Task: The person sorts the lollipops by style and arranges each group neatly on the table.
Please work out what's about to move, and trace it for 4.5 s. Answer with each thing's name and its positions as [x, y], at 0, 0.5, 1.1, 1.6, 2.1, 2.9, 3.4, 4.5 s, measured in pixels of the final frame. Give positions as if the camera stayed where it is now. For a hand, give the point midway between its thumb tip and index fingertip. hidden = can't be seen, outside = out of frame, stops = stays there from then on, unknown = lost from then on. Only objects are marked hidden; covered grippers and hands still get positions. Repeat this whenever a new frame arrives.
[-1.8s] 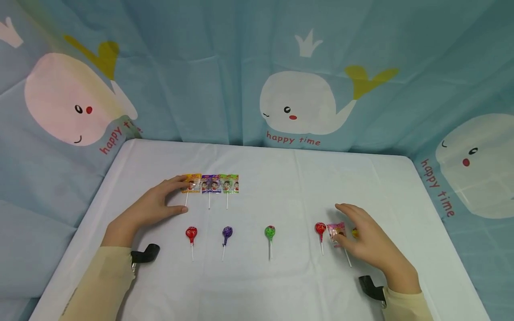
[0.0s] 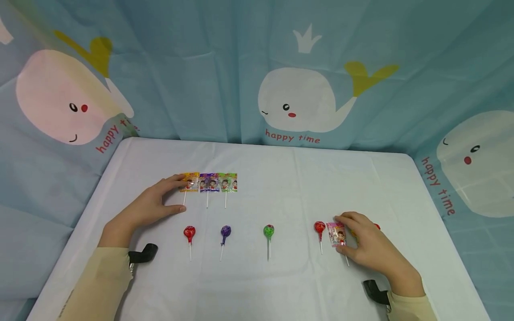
pink flat-wrapped lollipop: [337, 235] [337, 235] [337, 234] [338, 233] [339, 229] [334, 216] [321, 209] [298, 193]
right hand: [332, 235] [331, 235] [331, 235] [332, 234] [332, 230] [327, 218] [313, 210] [289, 195]

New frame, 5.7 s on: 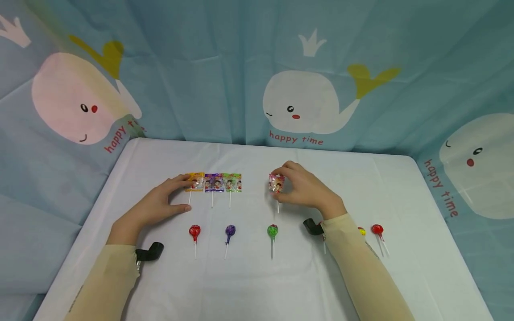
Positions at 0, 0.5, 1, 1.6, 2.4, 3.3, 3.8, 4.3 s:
pink flat-wrapped lollipop: [276, 185] [266, 183] [256, 184] [251, 184] stops
right hand: [269, 187] [258, 185] [249, 185] [243, 183] [241, 183] [242, 183] [244, 186] [252, 194]

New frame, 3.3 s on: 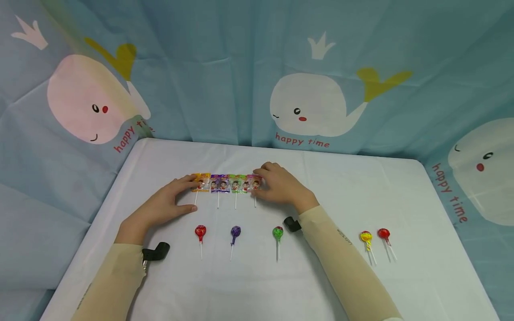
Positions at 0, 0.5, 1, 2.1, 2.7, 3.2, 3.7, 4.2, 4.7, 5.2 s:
red round lollipop: [201, 235] [201, 235] [201, 235] [201, 235] [201, 235] [197, 232] [192, 227] [189, 221] stops
left hand: [192, 198] [192, 198] [187, 200] [192, 230] [195, 234] [192, 231] [187, 225] [184, 219] stops
right hand: [248, 184] [249, 187] [258, 195] [276, 225] [271, 238] [262, 242] [255, 238] [241, 234] [230, 231] [226, 230]

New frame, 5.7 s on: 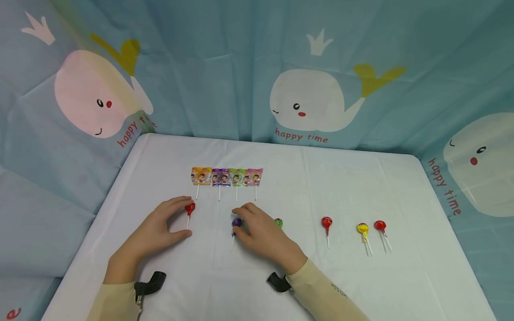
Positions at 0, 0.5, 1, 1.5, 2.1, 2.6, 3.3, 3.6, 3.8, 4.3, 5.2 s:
purple round lollipop: [236, 225] [236, 225] [235, 225] [235, 225] [227, 221] [217, 215] [208, 211] [207, 210] [206, 210] [206, 210] [202, 211]
right hand: [227, 222] [228, 224] [229, 224] [228, 226] [220, 221] [211, 214] [201, 208] stops

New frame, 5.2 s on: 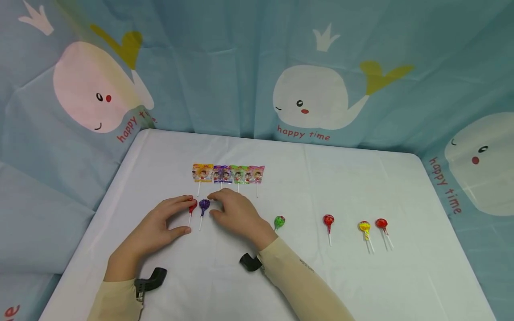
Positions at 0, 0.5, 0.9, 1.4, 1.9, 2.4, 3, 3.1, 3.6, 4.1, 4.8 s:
green round lollipop: [279, 223] [279, 223] [279, 223] [279, 223] [279, 223] [281, 225] [281, 225] [281, 225] [280, 224] [271, 223] [257, 217]
right hand: [203, 207] [209, 214] [224, 218] [246, 218] [266, 219] [273, 222] [274, 225] [274, 225] [273, 227] [265, 226] [250, 219]

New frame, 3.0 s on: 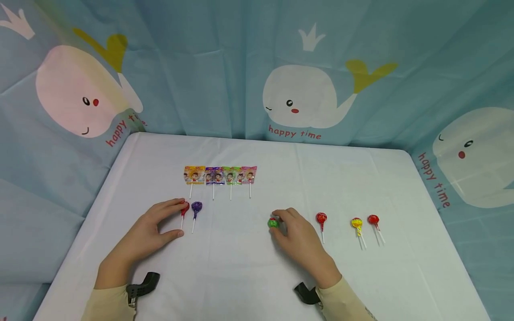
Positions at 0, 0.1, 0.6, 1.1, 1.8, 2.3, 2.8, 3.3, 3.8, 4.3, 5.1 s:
green round lollipop: [273, 225] [273, 225] [273, 224] [264, 223] [250, 218] [237, 215] [225, 212] [215, 210] [210, 208] stops
right hand: [267, 225] [267, 225] [266, 228] [258, 227] [243, 220] [230, 216] [217, 212] [207, 211] [203, 208] stops

